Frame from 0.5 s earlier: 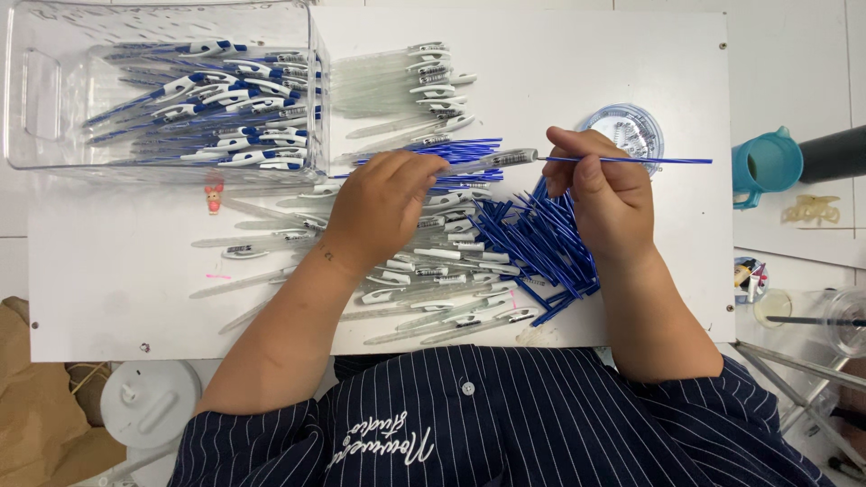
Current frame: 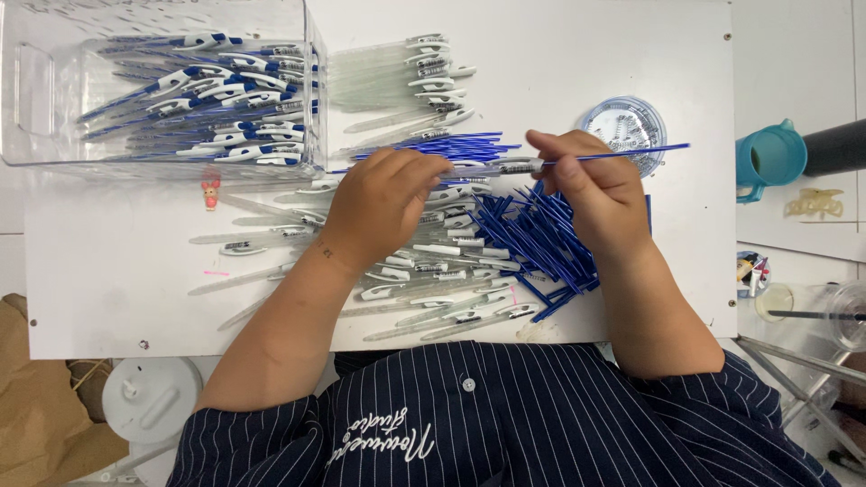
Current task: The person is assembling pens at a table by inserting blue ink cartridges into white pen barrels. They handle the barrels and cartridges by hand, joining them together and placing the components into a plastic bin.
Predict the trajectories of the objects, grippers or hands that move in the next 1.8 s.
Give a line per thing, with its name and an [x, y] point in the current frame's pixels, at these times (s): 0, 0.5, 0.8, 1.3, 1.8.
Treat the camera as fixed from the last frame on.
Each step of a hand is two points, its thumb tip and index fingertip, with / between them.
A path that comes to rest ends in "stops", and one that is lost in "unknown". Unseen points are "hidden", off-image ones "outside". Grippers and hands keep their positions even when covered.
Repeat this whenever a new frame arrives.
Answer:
clear pen barrel with white clip: [487, 169] [458, 123] [470, 126] [473, 129] [465, 124]
left hand: [428, 176]/[446, 165] [418, 161]/[428, 146] [426, 167]/[428, 151] [428, 164]/[432, 147] [424, 161]/[424, 144]
right hand: [564, 161]/[538, 138] [563, 138]/[559, 130] [577, 179]/[584, 173] [540, 170]/[546, 153] [520, 169]/[527, 156]

